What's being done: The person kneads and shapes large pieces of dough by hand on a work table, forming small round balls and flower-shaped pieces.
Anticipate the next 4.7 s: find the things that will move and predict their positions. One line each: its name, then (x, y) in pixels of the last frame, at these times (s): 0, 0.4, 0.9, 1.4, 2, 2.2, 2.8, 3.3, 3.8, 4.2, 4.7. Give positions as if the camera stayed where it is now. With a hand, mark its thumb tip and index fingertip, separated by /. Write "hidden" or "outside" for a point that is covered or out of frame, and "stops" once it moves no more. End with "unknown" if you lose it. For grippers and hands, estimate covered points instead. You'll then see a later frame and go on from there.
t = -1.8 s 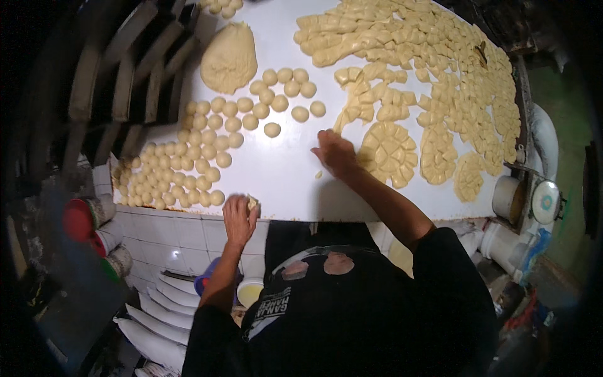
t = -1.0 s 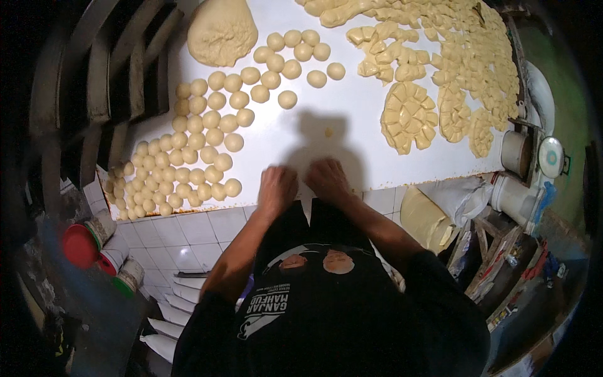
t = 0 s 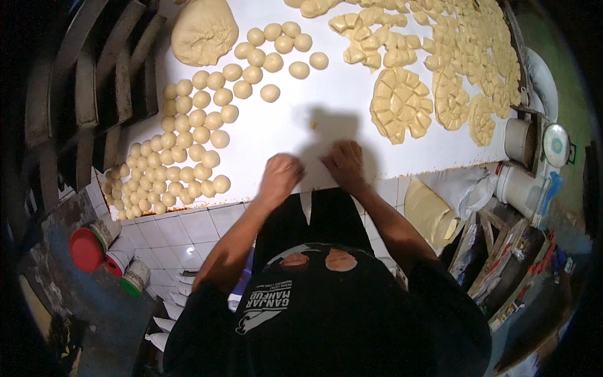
small dough ball: (285, 169) (266, 163) (263, 131) (272, 161) (309, 135) (323, 140) (316, 142) (307, 132) (306, 132) (243, 114) (243, 114)
small dough ball: (344, 156) (359, 147) (331, 104) (349, 128) (282, 79) stops
left hand: (297, 164)/(292, 160) (284, 158)/(280, 154) (283, 132)/(274, 129) (285, 157)/(282, 149) (285, 166)/(274, 150) (273, 182)/(263, 171) (299, 217)/(291, 207) (292, 215)/(284, 205) (274, 163)/(269, 157) (276, 160)/(272, 150) (324, 157)/(327, 152)
right hand: (321, 151)/(333, 142) (339, 146)/(341, 138) (309, 127)/(319, 119) (333, 138)/(332, 123) (295, 134)/(300, 126) (305, 153)/(310, 143) (298, 153)/(296, 144) (307, 122)/(297, 109) (308, 139)/(303, 119) (351, 82)/(359, 72) (340, 173)/(336, 157)

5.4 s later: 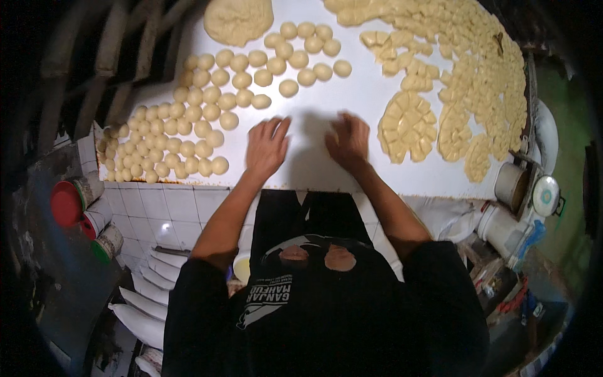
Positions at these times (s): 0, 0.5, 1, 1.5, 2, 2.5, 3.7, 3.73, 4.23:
small dough ball: (269, 135) (288, 166) (269, 133) (293, 158) (271, 164) (284, 169) (236, 141) stops
small dough ball: (347, 131) (333, 159) (347, 125) (344, 149) (283, 36) (339, 143) (246, 116) stops
left hand: (285, 145)/(283, 128) (299, 163)/(295, 162) (291, 139)/(284, 135) (307, 155)/(304, 150) (291, 174)/(291, 161) (301, 166)/(296, 160) (291, 151)/(252, 136) (301, 153)/(265, 135) (347, 115)/(354, 115)
right hand: (327, 142)/(333, 131) (315, 153)/(326, 146) (324, 140)/(334, 131) (325, 147)/(331, 140) (271, 40)/(277, 39) (318, 150)/(323, 141) (357, 142)/(358, 131) (361, 141)/(361, 131) (360, 112)/(359, 109)

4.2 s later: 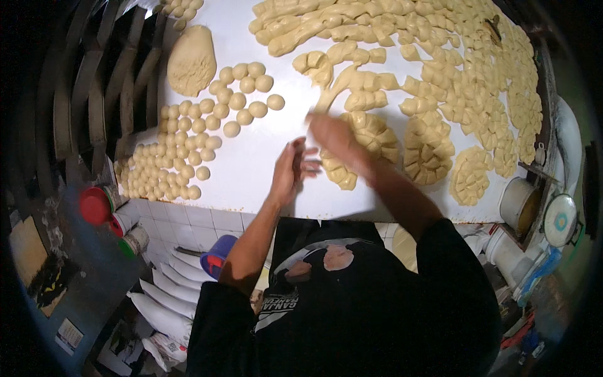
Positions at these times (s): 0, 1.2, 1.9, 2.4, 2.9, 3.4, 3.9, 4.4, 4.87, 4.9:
small dough ball: hidden (234, 192) (233, 187) (251, 185) (180, 75) (235, 177) (268, 180) (246, 189) (198, 97) (203, 111)
small dough ball: (318, 118) (321, 190) (308, 172) (224, 86) (270, 186) (307, 167) (293, 162) (213, 51) (313, 179) (307, 169)
left hand: (290, 145)/(305, 141) (254, 192)/(252, 184) (253, 180)/(248, 178) (263, 190)/(259, 180) (188, 67)/(184, 63) (261, 181)/(253, 171) (277, 180)/(272, 175) (256, 188)/(252, 178) (206, 91)/(203, 97) (215, 105)/(212, 111)
right hand: (311, 138)/(311, 135) (301, 189)/(305, 182) (288, 178)/(295, 172) (219, 92)/(226, 82) (261, 187)/(270, 186) (284, 170)/(294, 164) (278, 167)/(285, 159) (200, 56)/(204, 53) (298, 184)/(304, 183) (293, 173)/(300, 171)

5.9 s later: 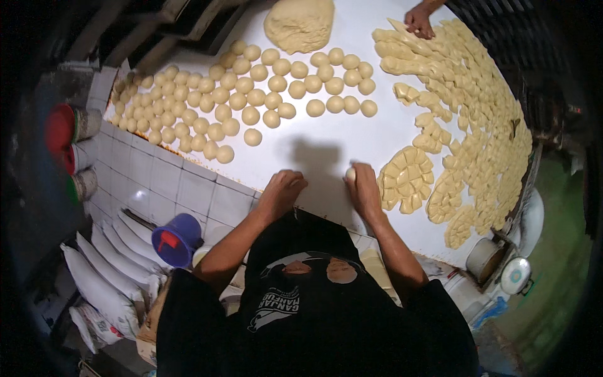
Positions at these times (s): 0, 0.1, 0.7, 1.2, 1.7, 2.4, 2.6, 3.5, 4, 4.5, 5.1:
small dough ball: (287, 184) (301, 178) (326, 179) (321, 164) (253, 136) stops
small dough ball: (351, 174) (330, 148) (302, 120) stops
small dough ball: hidden hidden hidden hidden hidden (331, 191) (309, 173) (297, 176) (279, 157) (308, 174) (291, 159)
small dough ball: hidden hidden hidden hidden hidden (400, 106) (398, 102) (333, 177) (357, 179) (343, 171) (352, 153)
left hand: (304, 187)/(307, 179) (313, 187)/(316, 176) (283, 196)/(282, 186) (238, 172)/(238, 158) (253, 166)/(244, 142) (323, 181)/(329, 184) (302, 171)/(301, 168) (306, 181)/(304, 175) (298, 166)/(295, 160) (317, 176)/(313, 170) (308, 166)/(303, 155)
right hand: (342, 175)/(349, 161) (323, 158)/(333, 137) (311, 182)/(319, 176) (311, 165)/(316, 152) (306, 179)/(313, 168) (345, 190)/(343, 180) (389, 115)/(393, 103) (317, 170)/(330, 166) (330, 172)/(341, 167) (325, 170)/(333, 169) (327, 160)/(338, 157)

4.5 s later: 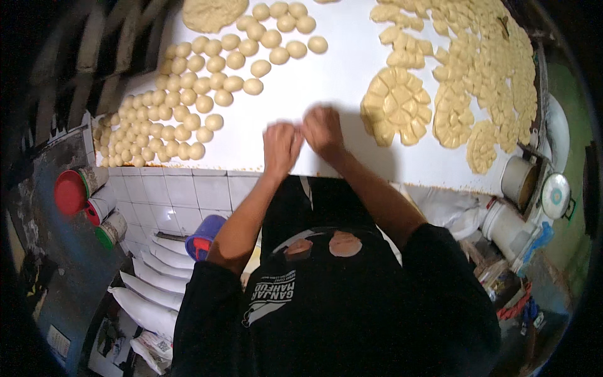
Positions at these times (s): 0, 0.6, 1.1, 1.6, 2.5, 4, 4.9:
small dough ball: (283, 138) (259, 129) (205, 15) (254, 154) (270, 131) (339, 46) (339, 46)
small dough ball: (321, 121) (323, 99) (334, 119) (319, 138) (329, 40) (324, 30) (324, 30)
left hand: (296, 136)/(290, 132) (282, 129)/(272, 120) (214, 2)/(207, 6) (281, 160)/(272, 151) (288, 137)/(283, 128) (297, 143)/(295, 121) (330, 157)/(330, 153)
right hand: (302, 127)/(310, 123) (301, 115)/(311, 109) (319, 119)/(327, 115) (299, 138)/(307, 132) (325, 47)/(334, 36) (329, 62)/(353, 51) (336, 169)/(341, 166)

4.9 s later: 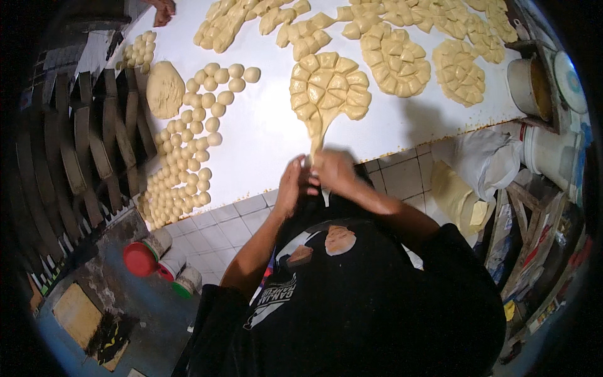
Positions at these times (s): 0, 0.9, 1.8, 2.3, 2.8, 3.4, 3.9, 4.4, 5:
small dough ball: (316, 158) (256, 155) (222, 178) (183, 156) (249, 148) (236, 150) (251, 172) (250, 167) (257, 139)
small dough ball: hidden (290, 136) (300, 134) (304, 160) (284, 116) (279, 110) (294, 136) (262, 124) (229, 126)
left hand: (299, 163)/(305, 158) (268, 159)/(261, 152) (225, 164)/(222, 162) (194, 144)/(189, 150) (267, 151)/(259, 145) (253, 145)/(247, 145) (267, 168)/(260, 165) (262, 167)/(257, 156) (253, 186)/(243, 176)
right hand: (314, 170)/(319, 165) (275, 150)/(283, 146) (286, 148)/(290, 137) (295, 165)/(296, 155) (272, 144)/(279, 138) (265, 133)/(269, 123) (276, 148)/(281, 139) (257, 129)/(262, 116) (257, 157)/(258, 145)

